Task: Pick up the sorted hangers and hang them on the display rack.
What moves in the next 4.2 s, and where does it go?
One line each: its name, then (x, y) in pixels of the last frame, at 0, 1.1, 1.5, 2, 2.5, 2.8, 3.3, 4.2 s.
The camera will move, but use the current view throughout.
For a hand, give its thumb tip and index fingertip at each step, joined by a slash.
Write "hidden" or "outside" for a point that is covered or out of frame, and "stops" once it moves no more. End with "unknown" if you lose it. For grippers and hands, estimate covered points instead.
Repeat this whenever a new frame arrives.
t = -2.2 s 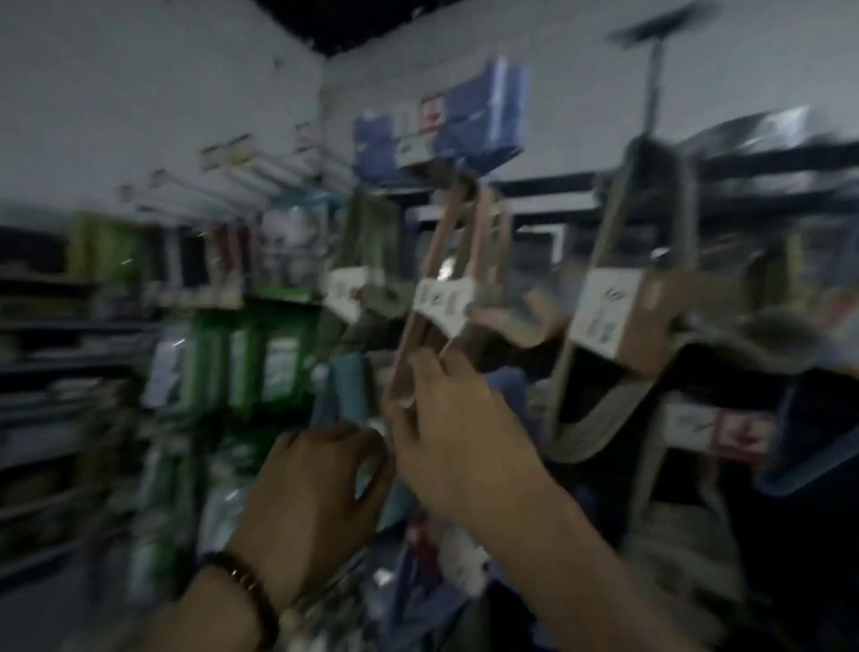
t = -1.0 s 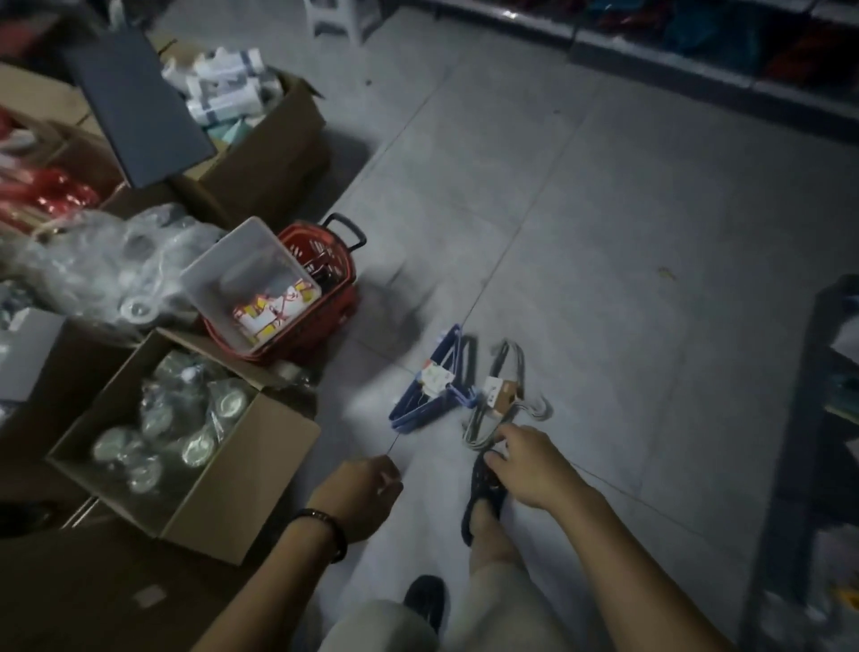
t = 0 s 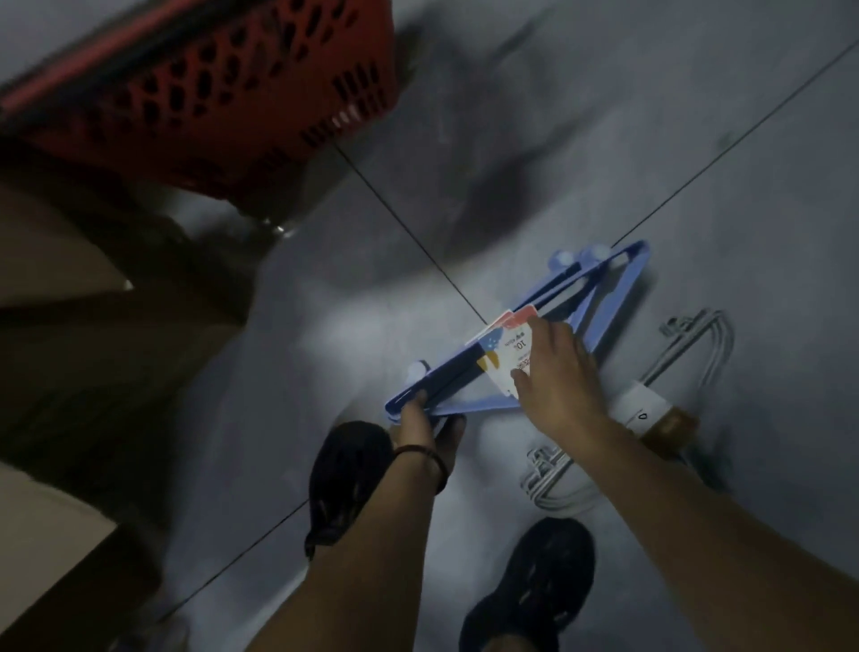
blue hanger pack: (521, 350) (557, 358) (548, 348) hidden hidden hidden hidden hidden
blue hanger pack: (507, 336) (538, 332) (535, 335) hidden hidden hidden hidden hidden
left hand: (440, 380)/(432, 391) (449, 428)/(445, 419) (472, 476)/(470, 472) unknown
right hand: (515, 375)/(534, 322) (531, 374)/(522, 371) (544, 389)/(535, 378) unknown

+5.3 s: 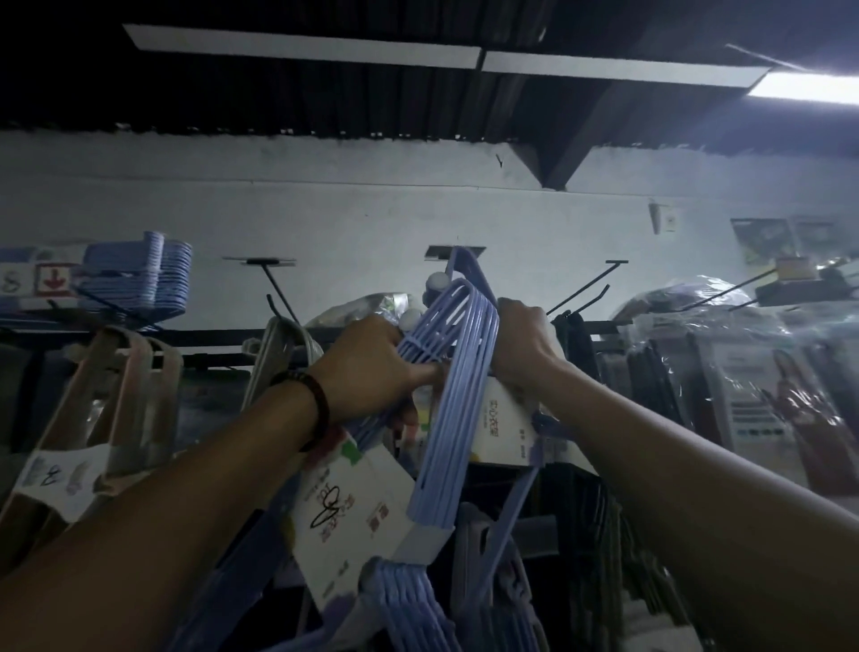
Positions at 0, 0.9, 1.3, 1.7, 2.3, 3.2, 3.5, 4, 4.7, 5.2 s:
blue hanger pack: (505, 428) (451, 450) (436, 494) stops
blue hanger pack: (369, 508) (364, 506) (369, 505) (443, 478) (461, 429) (454, 454) (438, 462) hidden hidden hidden
left hand: (452, 366)/(427, 381) (404, 378)/(388, 385) (407, 371)/(392, 386) (445, 354)/(437, 368) (432, 340)/(431, 362) (428, 455)/(423, 397) (406, 503)/(399, 441) unknown
right hand: (490, 335)/(496, 337) (458, 386)/(462, 378) (459, 326)/(467, 345) (469, 348)/(479, 362) (481, 297)/(486, 309) (464, 377)/(470, 356) (433, 395)/(434, 381) unknown

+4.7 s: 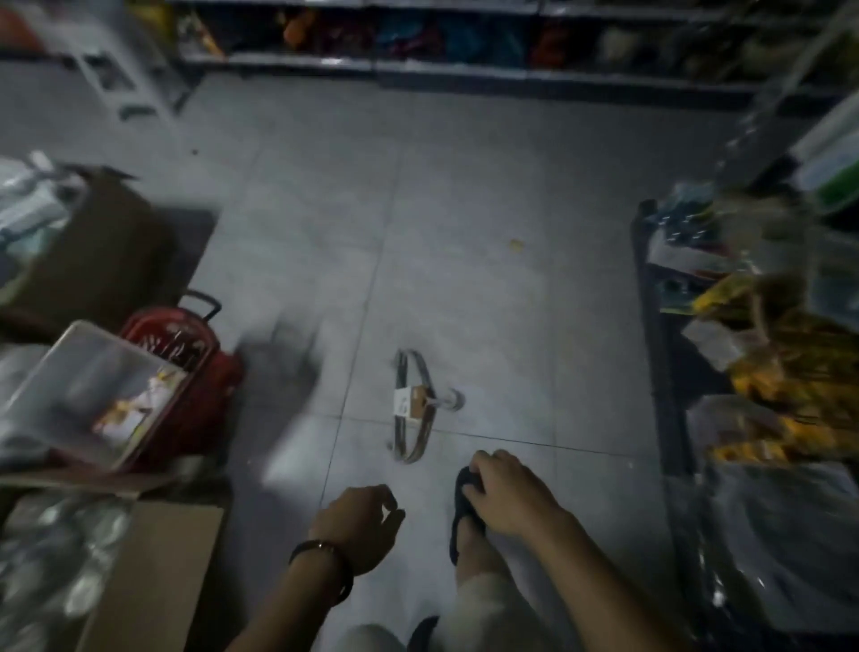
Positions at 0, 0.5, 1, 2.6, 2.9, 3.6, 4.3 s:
gray hanger pack with brown label: (412, 403) (412, 403) (409, 400) outside hidden hidden hidden
left hand: (405, 511)/(397, 513) (388, 410)/(384, 412) (407, 404)/(398, 406) outside unknown
right hand: (466, 483)/(477, 475) (441, 397)/(440, 396) (415, 411)/(424, 405) unknown

